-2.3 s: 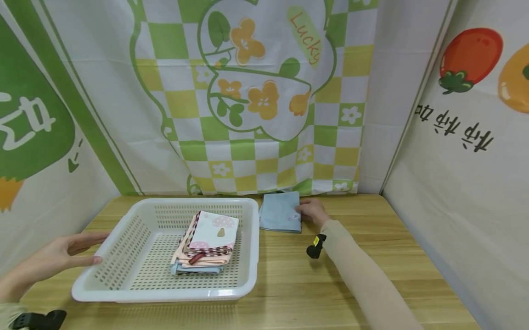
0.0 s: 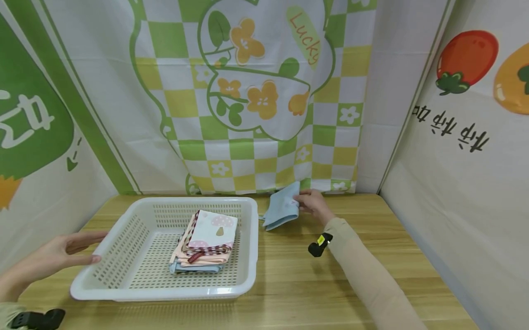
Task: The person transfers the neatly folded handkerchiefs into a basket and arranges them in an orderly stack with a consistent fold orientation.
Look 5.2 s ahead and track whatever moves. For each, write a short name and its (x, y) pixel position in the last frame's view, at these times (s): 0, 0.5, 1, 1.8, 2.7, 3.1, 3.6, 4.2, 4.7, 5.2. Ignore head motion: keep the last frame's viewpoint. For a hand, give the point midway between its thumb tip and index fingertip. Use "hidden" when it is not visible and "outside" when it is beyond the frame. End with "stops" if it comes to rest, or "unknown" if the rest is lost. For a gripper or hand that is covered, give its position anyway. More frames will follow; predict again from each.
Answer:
folded light blue handkerchief: (283, 206) (286, 205) (287, 204) (289, 201) (287, 198) (285, 195) (282, 191) (272, 192) (265, 194) (255, 197)
right hand: (289, 194) (290, 192) (292, 190) (294, 187) (293, 183) (291, 181) (288, 178) (278, 178) (270, 179) (261, 183)

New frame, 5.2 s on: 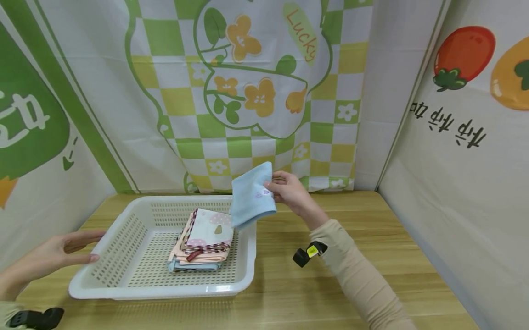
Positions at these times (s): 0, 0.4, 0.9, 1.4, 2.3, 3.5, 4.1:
folded light blue handkerchief: (253, 195) (245, 199) (237, 202) (230, 205) (216, 209) (199, 213) (195, 224)
right hand: (258, 181) (251, 184) (243, 187) (236, 190) (224, 194) (210, 199) (203, 209)

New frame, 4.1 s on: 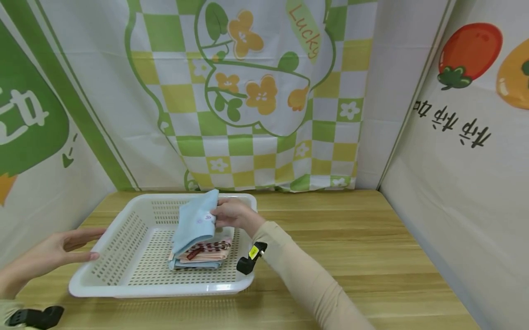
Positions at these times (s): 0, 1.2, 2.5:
right hand: (204, 208) (217, 211) (237, 192)

